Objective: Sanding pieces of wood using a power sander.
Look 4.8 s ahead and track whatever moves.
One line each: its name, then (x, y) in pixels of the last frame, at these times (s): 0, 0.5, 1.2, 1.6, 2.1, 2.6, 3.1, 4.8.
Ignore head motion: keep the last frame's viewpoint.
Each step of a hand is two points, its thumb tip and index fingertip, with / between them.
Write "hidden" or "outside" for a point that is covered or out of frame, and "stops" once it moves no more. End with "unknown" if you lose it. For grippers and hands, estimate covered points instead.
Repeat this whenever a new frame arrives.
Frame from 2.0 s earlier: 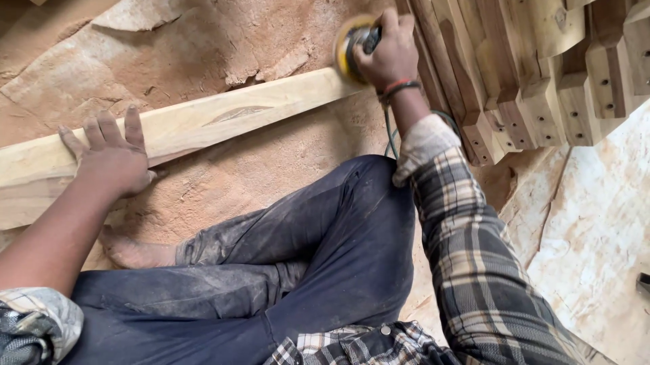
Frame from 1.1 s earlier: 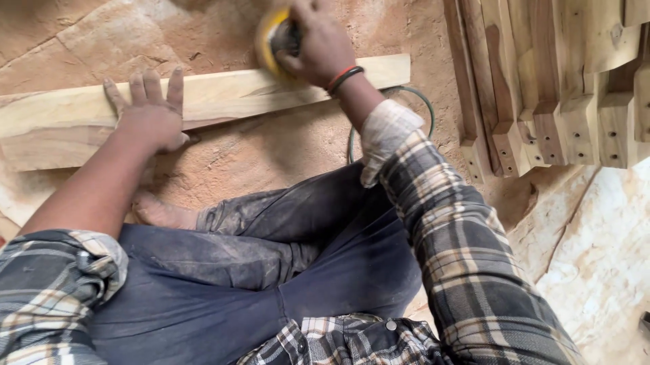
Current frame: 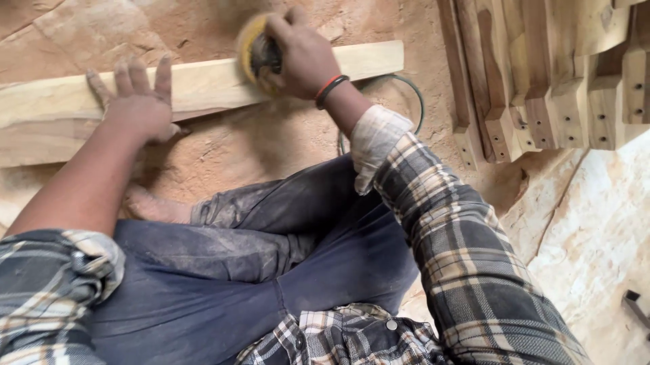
yellow and black power sander: (262, 54) (397, 37) (197, 84) (210, 83) (352, 67) (175, 123) (144, 126) (83, 139)
left hand: (183, 124)/(163, 55) (180, 126)/(163, 57) (186, 118)/(180, 72) (204, 110)/(197, 45) (338, 93)/(338, 26) (168, 113)/(172, 77) (128, 126)/(126, 102) unknown
right hand: (264, 69)/(269, 31) (399, 33)/(417, 10) (188, 96)/(183, 57) (211, 96)/(200, 55) (346, 83)/(348, 47) (166, 135)/(157, 109) (135, 146)/(113, 118) (93, 158)/(81, 134)

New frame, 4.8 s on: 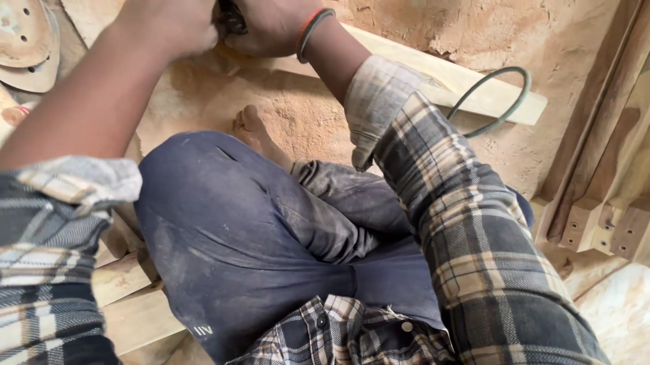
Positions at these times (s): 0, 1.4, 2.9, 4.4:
yellow and black power sander: (232, 20) (280, 32) (210, 20) hidden
right hand: (230, 43)/(231, 14) (280, 23)/(296, 18) (216, 16)/outside unknown

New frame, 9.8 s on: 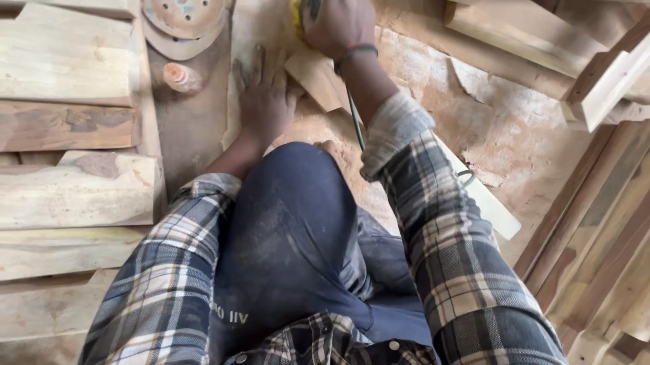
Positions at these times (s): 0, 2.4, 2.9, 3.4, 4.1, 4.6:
yellow and black power sander: (308, 14) (302, 42) (295, 34) (383, 84) (439, 150) hidden
left hand: (296, 92)/(278, 79) (294, 95)/(277, 88) (296, 90)/(279, 50) (292, 83)/(276, 42) (288, 82)/(270, 47) (294, 87)/(274, 45)
right hand: (308, 15)/(321, 4) (301, 44)/(310, 18) (293, 28)/(310, 21) (377, 90)/(400, 65) (434, 155)/(454, 135) unknown

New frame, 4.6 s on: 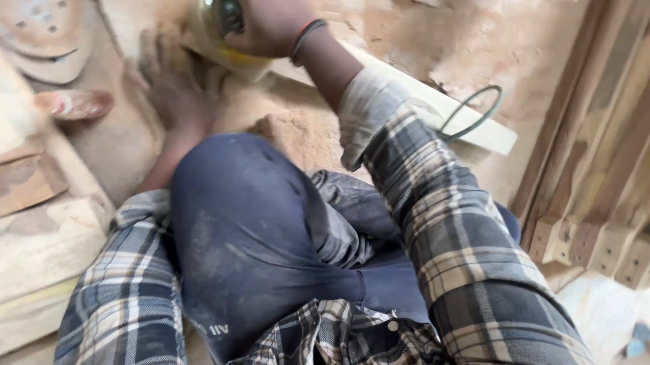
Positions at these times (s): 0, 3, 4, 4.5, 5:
yellow and black power sander: hidden (503, 117) (514, 127) (437, 71) (353, 43)
left hand: (220, 69)/(175, 32) (176, 63)/(166, 23) (177, 65)/(173, 25) (245, 72)/outside (243, 81)/(227, 23)

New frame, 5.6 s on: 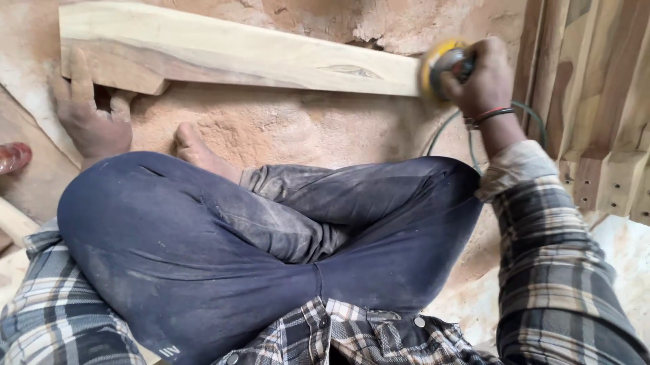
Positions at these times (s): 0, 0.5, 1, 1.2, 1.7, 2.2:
yellow and black power sander: (447, 71) (225, 56) (245, 59) (252, 61) (434, 67) (173, 52)
left hand: (118, 109)/(75, 76) (131, 92)/(64, 61) (99, 92)/(26, 58) (104, 76)/(41, 53) (115, 82)/(95, 83) (117, 86)/(92, 61)
right hand: (449, 71)/(471, 53) (234, 68)/(229, 29) unknown

